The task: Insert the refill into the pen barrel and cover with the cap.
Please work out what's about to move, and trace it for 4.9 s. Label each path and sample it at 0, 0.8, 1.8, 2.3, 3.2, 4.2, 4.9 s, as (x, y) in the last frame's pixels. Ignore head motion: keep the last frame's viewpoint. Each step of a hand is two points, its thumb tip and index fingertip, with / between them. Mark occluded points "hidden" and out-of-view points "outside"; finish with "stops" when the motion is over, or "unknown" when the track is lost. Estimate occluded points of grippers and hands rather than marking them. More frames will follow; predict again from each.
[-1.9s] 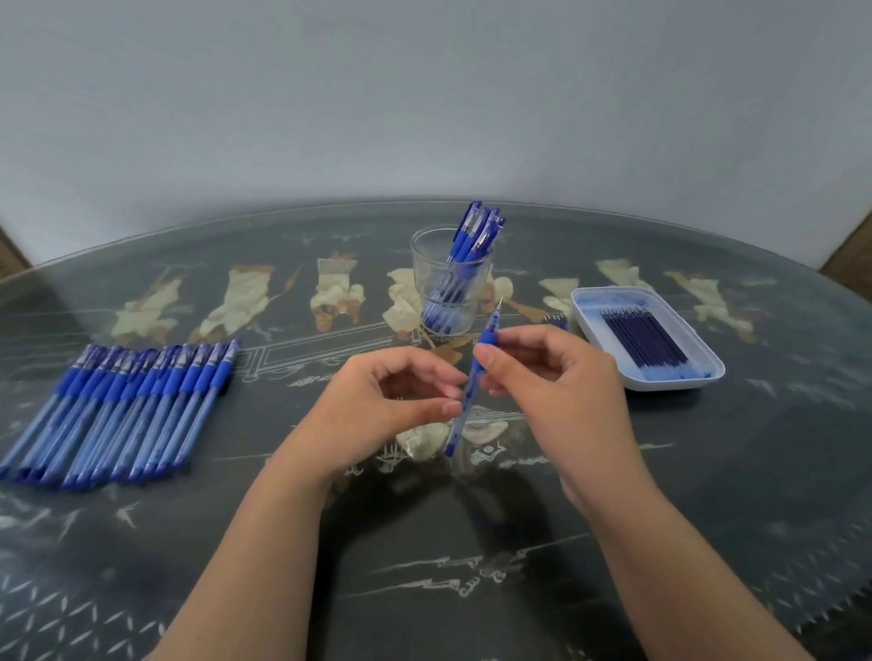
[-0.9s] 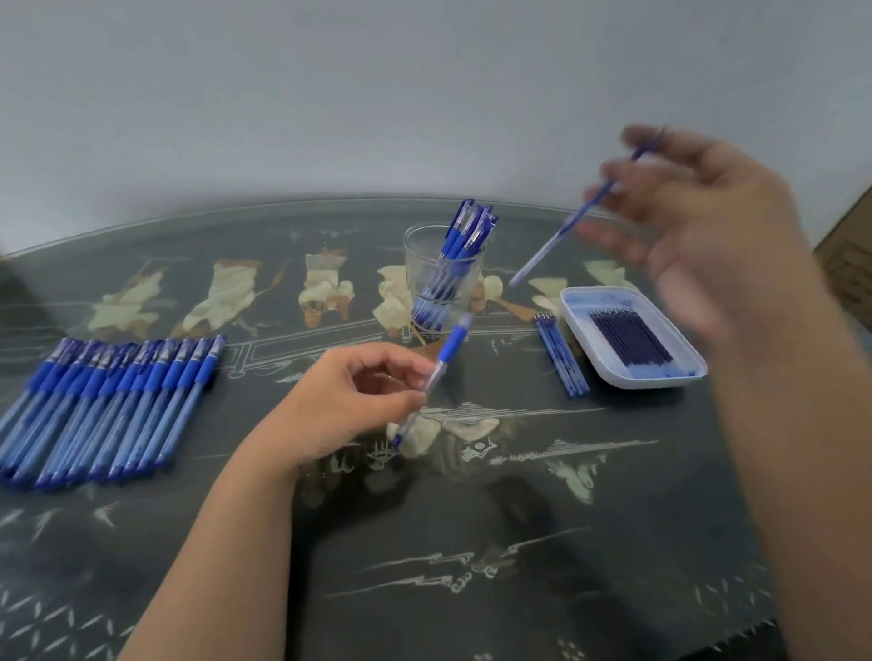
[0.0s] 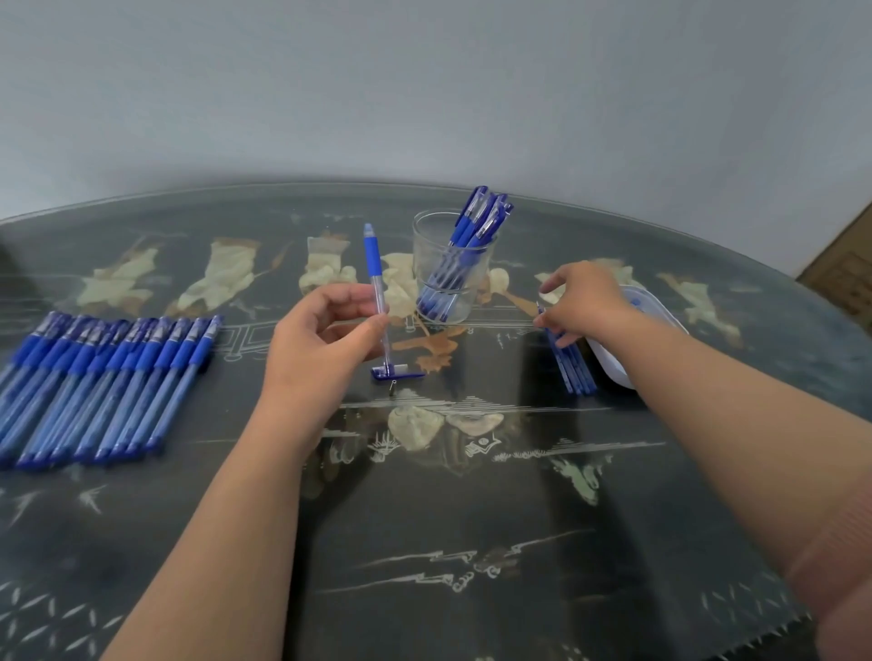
blue grip pen barrel: (380, 300) (372, 297) (355, 310) (376, 314) (400, 325) (354, 327) (367, 336)
dark blue ink refill: hidden hidden (622, 343) (519, 202) (448, 207) (357, 257) hidden
silver pen tip cone: (392, 387) (392, 387) (392, 387) (392, 387) (392, 387) (378, 370) (427, 264)
left hand: (384, 321)/(379, 300) (372, 321)/(372, 297) (358, 331)/(357, 311) (373, 339)/(378, 312) (397, 344)/(399, 322) (353, 354)/(357, 321) (354, 356)/(377, 325)
right hand: (533, 329)/(538, 294) (583, 288)/(587, 266) (635, 357)/(620, 363) (500, 231)/(498, 216) (432, 250)/(431, 236) (383, 380)/(376, 370) (426, 272)/(439, 231)

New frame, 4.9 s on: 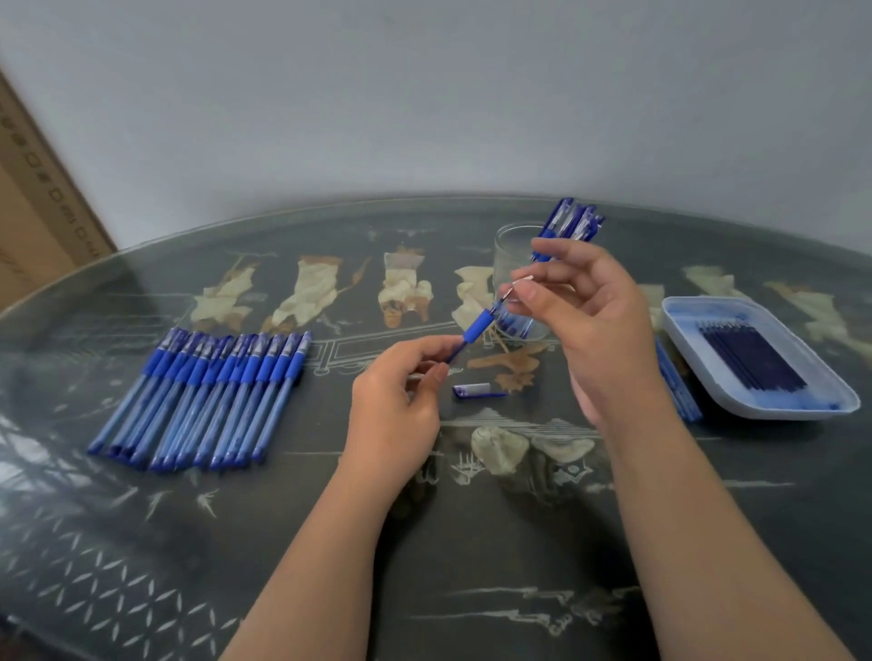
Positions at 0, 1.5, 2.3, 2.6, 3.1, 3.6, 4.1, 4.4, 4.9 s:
blue grip pen barrel: (452, 354) (455, 355) (451, 359) (431, 339) (448, 355) (450, 355) (451, 358) (456, 341) (580, 193)
blue pen cap: (478, 391) (478, 391) (478, 391) (477, 396) (536, 295) (498, 295) (493, 296) (499, 286) (633, 117)
silver pen tip cone: (519, 284) (501, 301) (494, 303) (457, 276) (487, 298) hidden hidden hidden hidden
left hand: (438, 374)/(464, 344) (439, 378)/(464, 349) (433, 377)/(459, 349) (414, 363)/(435, 334) (427, 375)/(454, 348) (429, 379)/(457, 352) (433, 381)/(457, 353) (439, 368)/(457, 340) (420, 359)/(429, 337)
right hand: (517, 291)/(532, 249) (507, 291)/(494, 287) (496, 304)/(492, 295) (459, 412)/(450, 375) (544, 288)/(545, 250) (497, 305)/(496, 272) (492, 309)/(496, 292) (489, 306)/(493, 259) (622, 139)/(636, 85)

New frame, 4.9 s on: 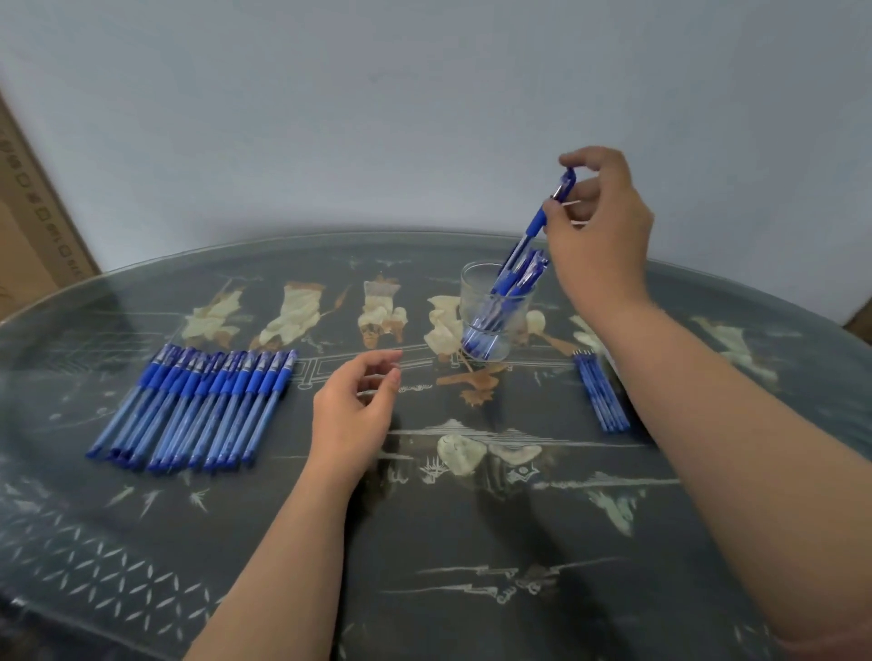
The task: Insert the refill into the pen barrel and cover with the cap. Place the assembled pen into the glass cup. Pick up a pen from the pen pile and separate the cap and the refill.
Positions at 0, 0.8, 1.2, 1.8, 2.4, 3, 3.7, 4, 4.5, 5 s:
blue grip pen barrel: (268, 409) (268, 409) (268, 409) (268, 409) (272, 388) (335, 383) (510, 457) (513, 456) (500, 435) (501, 437)
blue pen cap: (289, 361) (289, 361) (289, 361) (289, 361) (283, 363) (312, 346) (448, 445) (451, 445) (440, 427) (440, 426)
left hand: (394, 374)/(402, 356) (384, 373)/(392, 358) (232, 357)/(238, 342) (205, 378)/(209, 363) (203, 379)/(209, 363) (205, 379)/(214, 364) (461, 456)/(472, 446) (466, 456)/(472, 442) (455, 438)/(457, 425) (447, 426)/(451, 439)
right hand: (554, 204)/(563, 166) (540, 274)/(531, 252) (441, 383)/(432, 365) (264, 391)/(286, 379) (279, 398)/(284, 410) (343, 381)/(341, 360) (526, 461)/(499, 449) (524, 462)/(496, 452) (483, 438)/(464, 421) (485, 440)/(462, 428)

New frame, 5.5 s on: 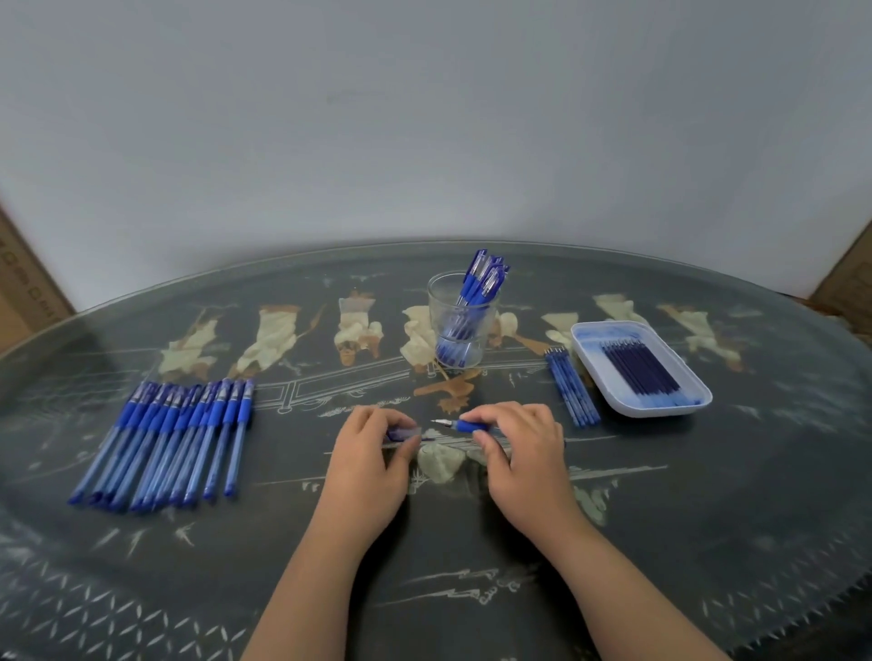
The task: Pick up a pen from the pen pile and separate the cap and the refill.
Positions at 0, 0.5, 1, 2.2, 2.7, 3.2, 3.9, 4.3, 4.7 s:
blue grip pen barrel: (495, 431) (481, 437) (485, 434) (482, 437) (486, 434) (492, 431) (494, 429) (482, 428) (474, 419)
blue pen cap: (402, 435) (424, 441) stops
silver pen tip cone: (443, 423) (429, 435) (432, 432) (426, 434) (410, 429) (405, 424) (393, 442) stops
light blue ink refill: hidden hidden hidden hidden (426, 429) (423, 428) (420, 416) (421, 411) (466, 357)
left hand: (413, 445)/(416, 435) (427, 446)/(437, 435) (428, 448)/(431, 426) (436, 451)/(433, 416) (413, 429)/(417, 432) (408, 416)/(414, 440) (390, 454)/(408, 437) (389, 453)/(407, 426) (466, 462)/(446, 421)
right hand: (481, 437)/(462, 424) (468, 443)/(449, 433) (472, 439)/(452, 430) (470, 442)/(451, 432) (477, 435)/(453, 425) (496, 452)/(443, 420) (501, 447)/(447, 407) (487, 437)/(459, 392) (468, 405)/(466, 377)

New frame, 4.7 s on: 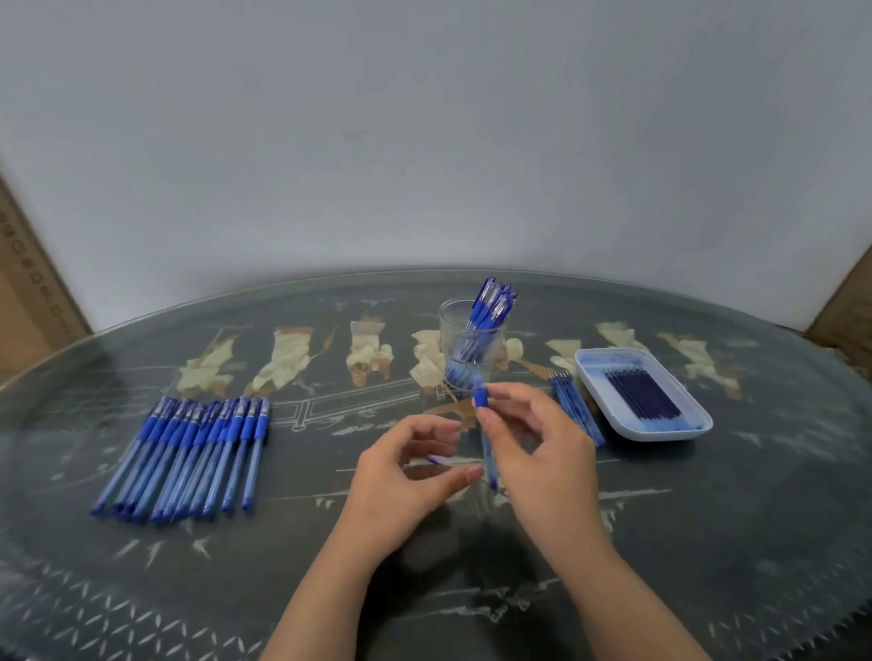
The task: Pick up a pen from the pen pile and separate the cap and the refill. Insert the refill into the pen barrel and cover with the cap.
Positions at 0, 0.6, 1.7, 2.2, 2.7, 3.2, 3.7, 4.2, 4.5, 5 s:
blue grip pen barrel: (486, 436) (468, 445) (378, 389) (380, 393) (384, 393) (387, 392) (389, 392) (391, 393) (399, 399) (408, 403)
light blue ink refill: (478, 377) (505, 382) (568, 390) (567, 414) (570, 415) (568, 412) hidden hidden hidden hidden
dark blue ink refill: hidden hidden hidden hidden hidden hidden (622, 390) (629, 338) (477, 298) (459, 298)
left hand: (477, 478)/(458, 438) (468, 479)/(465, 457) (392, 417)/(385, 404) (394, 419)/(387, 404) (396, 419)/(391, 401) (396, 419)/(393, 400) (396, 421)/(395, 401) (395, 422)/(396, 401) (396, 428)/(405, 403) (397, 432)/(410, 406)
right hand: (480, 423)/(479, 396) (506, 397)/(500, 379) (557, 362)/(555, 341) (547, 389)/(551, 363) (551, 394)/(550, 368) (619, 371)/(619, 366) (637, 409)/(618, 410) (630, 351)/(631, 331) (465, 317)/(461, 301) (450, 310)/(446, 296)

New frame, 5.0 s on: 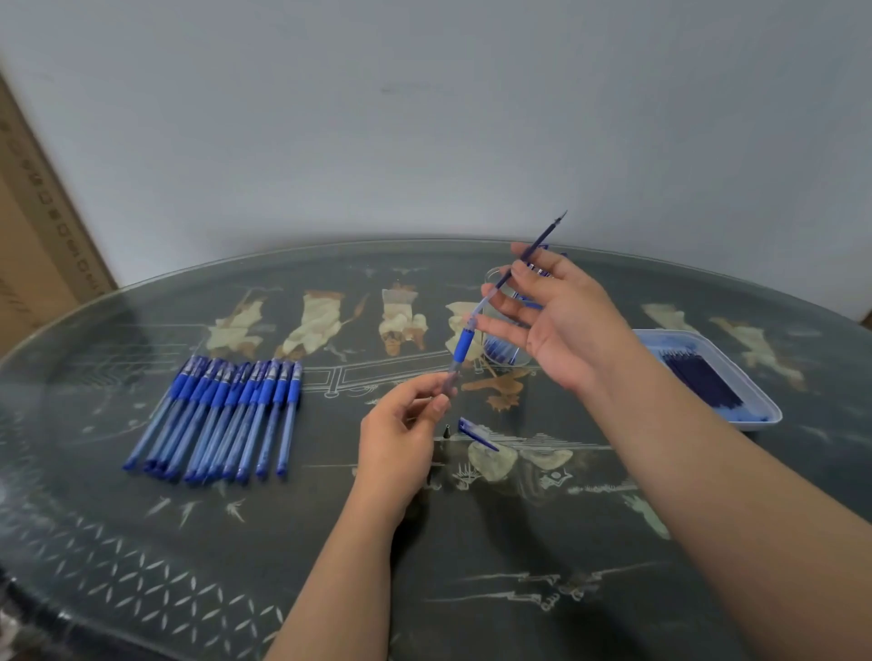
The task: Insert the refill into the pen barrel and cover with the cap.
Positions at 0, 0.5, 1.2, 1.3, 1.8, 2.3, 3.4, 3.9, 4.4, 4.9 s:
blue grip pen barrel: (452, 375) (456, 379) (433, 366) (431, 366) (441, 372) (448, 378) (451, 377) (450, 376) (440, 369) (448, 374)
blue pen cap: (477, 435) (477, 435) (477, 435) (477, 435) (477, 435) (477, 435) (477, 435) (477, 435) (477, 435) (522, 336)
silver pen tip cone: (447, 432) (447, 432) (447, 432) (447, 432) (495, 321) (471, 322) (469, 324) (466, 321) (451, 309) (464, 314)
dark blue ink refill: (519, 262) (507, 251) (440, 305) (437, 303) (456, 312) hidden hidden hidden hidden hidden
left hand: (439, 404)/(456, 378) (442, 408)/(459, 384) (427, 397)/(442, 372) (426, 397)/(438, 369) (432, 400)/(444, 374) (436, 406)/(452, 379) (437, 407)/(454, 382) (435, 407)/(452, 382) (429, 401)/(447, 377) (436, 405)/(455, 380)
right hand: (507, 275)/(504, 258) (501, 272)/(493, 255) (458, 364)/(455, 352) (450, 415)/(450, 397) (494, 326)/(487, 318) (472, 319)/(464, 321) (456, 314)/(465, 323) (458, 305)/(457, 305) (469, 413)/(465, 388) (523, 339)/(518, 296)

